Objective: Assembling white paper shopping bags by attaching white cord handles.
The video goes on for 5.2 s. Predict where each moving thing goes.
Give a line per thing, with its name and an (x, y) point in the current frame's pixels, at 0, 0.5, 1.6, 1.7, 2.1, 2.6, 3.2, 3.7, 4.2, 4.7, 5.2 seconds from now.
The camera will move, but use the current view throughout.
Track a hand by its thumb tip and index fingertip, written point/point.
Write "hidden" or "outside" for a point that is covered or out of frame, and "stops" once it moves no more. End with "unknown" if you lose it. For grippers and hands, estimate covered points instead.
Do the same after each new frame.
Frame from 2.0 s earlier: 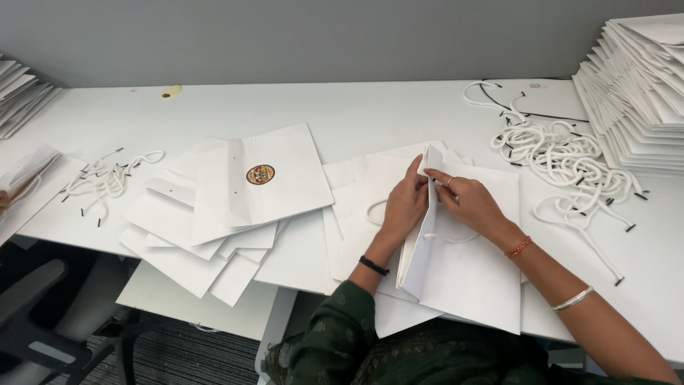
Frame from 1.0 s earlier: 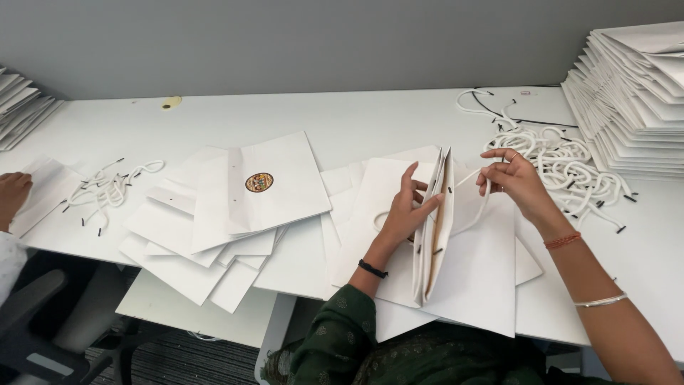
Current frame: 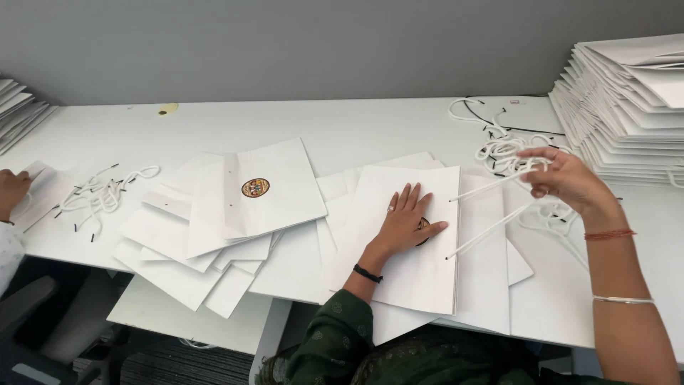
white paper bag with round logo: (422, 243) (434, 238) outside (683, 62) stops
white paper bag with round logo: (390, 319) (390, 319) (390, 319) (390, 319) (427, 248) (412, 233) (412, 236) (406, 259) (405, 241) (406, 241) (409, 247)
white cord handle with black tips: (532, 184) (522, 207) outside outside outside hidden hidden hidden hidden hidden hidden
white cord handle with black tips: (530, 171) (520, 202) outside outside outside hidden hidden hidden hidden hidden hidden
white cord handle with black tips: hidden hidden hidden hidden hidden hidden (505, 193) (512, 177) (514, 156) (474, 198) (477, 220)
left hand: (446, 227)/(429, 195) (385, 189)/(369, 168) (390, 193)/(393, 186) (434, 234)/(421, 209) (427, 323)/(440, 251) (351, 248)/(349, 217) (463, 300)/(464, 260) (444, 249)/(419, 221) (420, 222)/(419, 213) (416, 221)/(415, 209) (413, 224)/(418, 208)
right hand: (524, 178)/(520, 160) (492, 193)/(503, 203) (657, 85)/(682, 63) (584, 107)/(592, 87) (450, 204)/(448, 193) (475, 196)/(472, 196) (503, 196)/(509, 193) (507, 181)/(514, 180) (531, 151)/(518, 151) (476, 193)/(470, 184) (465, 234)/(469, 231)

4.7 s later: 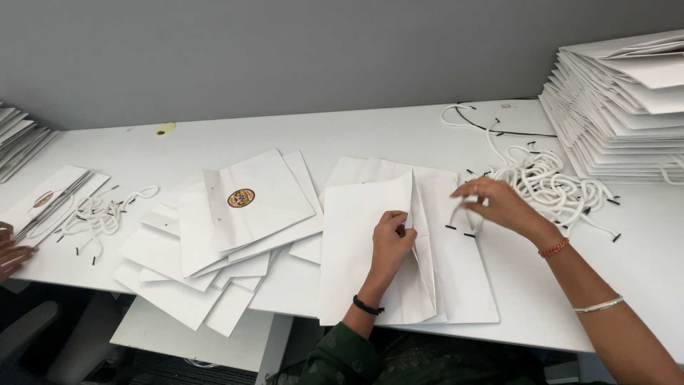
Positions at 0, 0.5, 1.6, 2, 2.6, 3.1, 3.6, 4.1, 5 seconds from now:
white paper bag with round logo: (401, 251) (404, 257) (409, 261) (410, 262) (409, 263) (410, 262) (409, 261) (410, 262) (409, 249)
white cord handle with black tips: (466, 203) (471, 225) (469, 216) (466, 220) (463, 224) (365, 204) (409, 234) (380, 264) (392, 258)
left hand: (410, 230)/(409, 217) (407, 233)/(412, 217) (418, 240)/(421, 215) (423, 237)/(427, 219) (423, 219)/(423, 217) (288, 196)/(293, 193) (408, 253)/(407, 251) (432, 282)/(439, 241) (432, 264)/(432, 260)
right hand: (468, 198)/(461, 189) (460, 240)/(464, 236) (439, 214)/(441, 212) (437, 214)/(437, 212) (440, 223)/(440, 219) (438, 232)/(429, 203) (441, 238)/(426, 208) (441, 238)/(431, 216) (443, 266)/(443, 257)

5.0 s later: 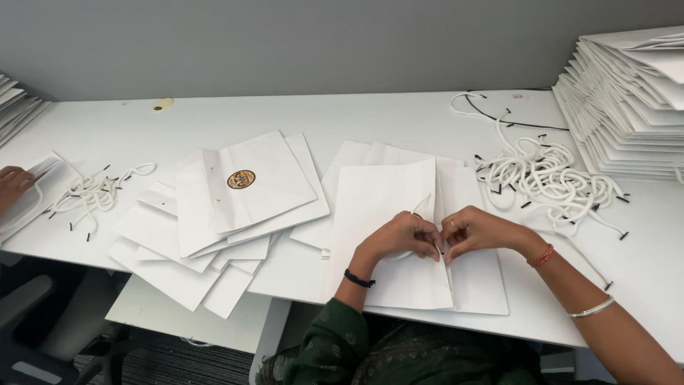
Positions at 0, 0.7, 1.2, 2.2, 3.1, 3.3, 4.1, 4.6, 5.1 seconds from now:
white paper bag with round logo: (415, 237) (411, 236) (406, 229) (410, 229) (407, 229) (407, 229) (402, 229) (400, 230) (395, 238)
white cord handle with black tips: (398, 246) (397, 212) (367, 214) stops
white cord handle with black tips: hidden hidden (513, 186) (481, 198) (485, 203) (480, 208) (477, 224) (471, 225) (470, 199)
left hand: (437, 254)/(437, 250) (403, 221)/(401, 219) (455, 213)/(422, 206) (405, 210)/(404, 189) (422, 242)/(418, 237) (413, 239)/(418, 236) (416, 243)/(414, 240) (410, 211)/(412, 229) (409, 206)/(402, 212)
right hand: (448, 256)/(447, 247) (476, 203)/(489, 211) (503, 189)/(510, 194) (495, 182)/(487, 173) (447, 238)/(448, 234) (440, 242)/(441, 239) (429, 246)/(432, 236) (438, 232)/(428, 217) (506, 157)/(498, 154)

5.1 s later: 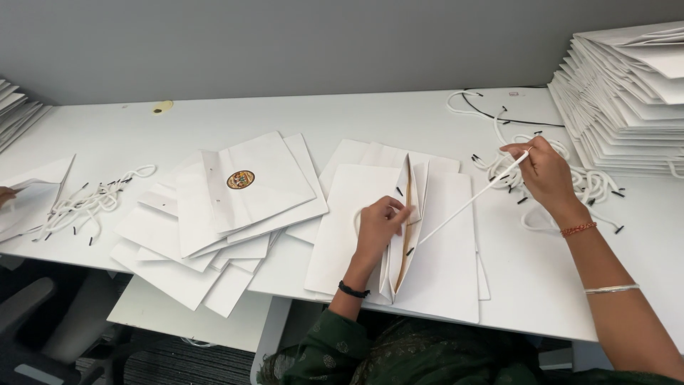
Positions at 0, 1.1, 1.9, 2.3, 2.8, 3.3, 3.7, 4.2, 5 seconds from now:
white paper bag with round logo: (398, 237) (400, 250) stops
white cord handle with black tips: (355, 219) (355, 219) (355, 219) (355, 219) (355, 219) (355, 219) (355, 219) (355, 219) (429, 224)
white cord handle with black tips: (472, 199) (469, 246) (465, 254) (469, 256) (472, 260) (467, 253) (469, 254) (469, 254) (451, 215)
left hand: (412, 206)/(404, 212) (402, 215)/(416, 203) (411, 209)/(419, 198) (415, 210)/(421, 202) (421, 214)/(418, 212) (421, 215)/(420, 214) (422, 218)/(420, 216) (424, 216)/(424, 210) (451, 226)/(454, 217)
right hand: (509, 157)/(500, 154) (466, 190)/(459, 186) (438, 207)/(431, 199) (433, 209)/(431, 206) (430, 216)/(429, 206) (441, 213)/(438, 209) (443, 222)/(439, 215) (446, 222)/(438, 196) (447, 228)/(427, 197)

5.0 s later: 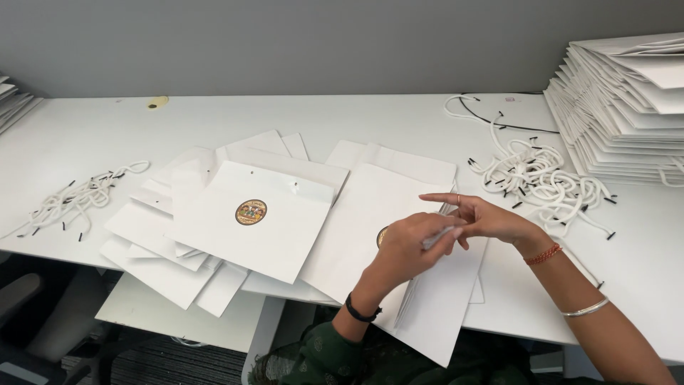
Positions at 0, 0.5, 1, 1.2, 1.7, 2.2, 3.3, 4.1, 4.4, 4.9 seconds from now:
white paper bag with round logo: (398, 253) (403, 244) (403, 236) (409, 226) (480, 168) hidden hidden hidden hidden hidden
white paper bag with round logo: (376, 156) (376, 156) (376, 156) (376, 156) (376, 156) (376, 156) (389, 213) (410, 200) (425, 203) (432, 200)
white cord handle with black tips: (440, 233) (490, 173) (497, 186) (496, 186) (620, 130) hidden hidden hidden hidden hidden
white cord handle with black tips: (454, 219) (490, 193) (503, 207) (474, 241) (549, 215) hidden hidden hidden hidden hidden
white paper bag with round logo: (253, 217) (253, 217) (253, 217) (253, 217) (253, 217) (253, 217) (253, 217) (209, 188) stops
left hand: (454, 231)/(458, 222) (454, 254)/(428, 211) (439, 240)/(431, 216) (435, 232)/(436, 203) (447, 233)/(438, 199) (446, 228)/(439, 216) (389, 264)/(371, 205) (311, 225)/(299, 230) (372, 244)/(355, 253) (397, 293)/(362, 216)
right hand: (449, 232)/(429, 200) (485, 159)/(491, 187) (492, 190)/(500, 196) (492, 188)/(513, 169) (613, 126)/(617, 100) outside (398, 282)/(378, 226) (485, 220)/(470, 204) (465, 212)/(472, 187) (425, 252)/(435, 219)

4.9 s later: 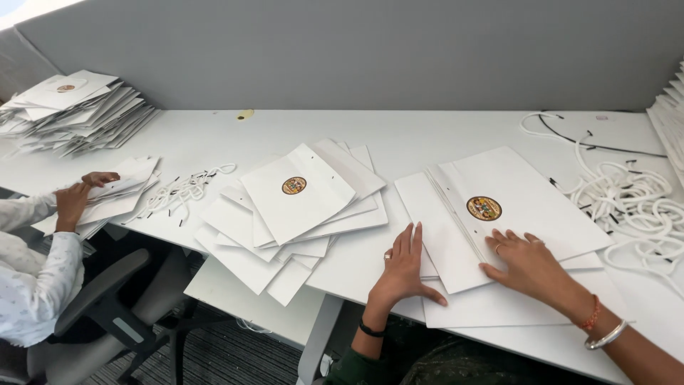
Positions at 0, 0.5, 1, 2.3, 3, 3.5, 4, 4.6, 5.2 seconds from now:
white paper bag with round logo: (492, 218) (492, 228) (466, 239) (478, 250) (470, 253) (474, 270) (473, 268) (479, 266) (482, 268)
white cord handle with black tips: hidden hidden hidden (608, 196) (673, 175) (567, 238) (554, 254) stops
left hand: (445, 308)/(416, 227) (409, 245)/(393, 225) (361, 232)/(359, 231) (450, 282)/(439, 260) (443, 255)/(430, 272) (465, 281)/(465, 280) (466, 287)/(460, 286) (469, 287)/(466, 288) (469, 286)/(468, 283)
right hand: (479, 271)/(493, 239) (511, 267)/(482, 243) (520, 265)/(502, 257) (624, 210)/(601, 195) outside (489, 265)/(483, 259) (480, 287)/(478, 282) stops

